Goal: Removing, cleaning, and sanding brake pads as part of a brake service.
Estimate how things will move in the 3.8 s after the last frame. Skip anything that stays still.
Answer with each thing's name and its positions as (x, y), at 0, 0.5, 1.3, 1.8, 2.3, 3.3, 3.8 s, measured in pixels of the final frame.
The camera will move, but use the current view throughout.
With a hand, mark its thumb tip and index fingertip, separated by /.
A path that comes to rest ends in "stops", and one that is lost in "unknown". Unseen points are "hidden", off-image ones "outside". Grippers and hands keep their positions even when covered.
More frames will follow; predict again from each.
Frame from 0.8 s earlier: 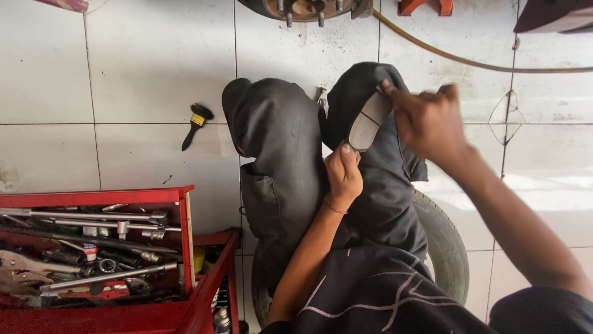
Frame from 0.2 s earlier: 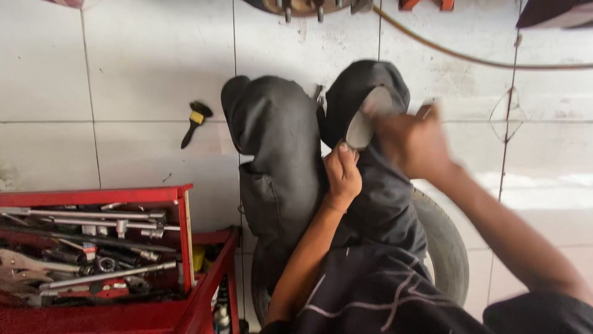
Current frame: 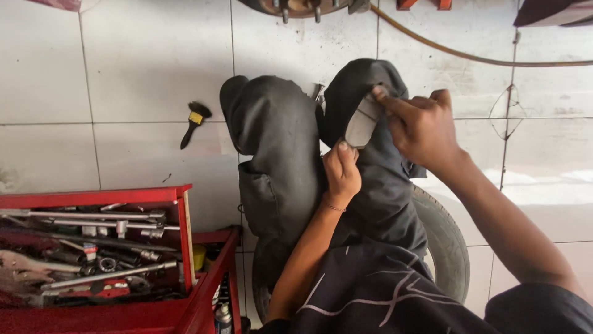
small piece of sandpaper: (379, 92) (379, 101) (380, 116) (369, 129) (345, 148) (367, 112) (380, 91)
right hand: (389, 130)/(370, 113) (392, 132)/(371, 113) (399, 139)/(378, 118) (394, 140)/(374, 119) (385, 150)/(360, 133) (387, 137)/(366, 118) (393, 128)/(371, 106)

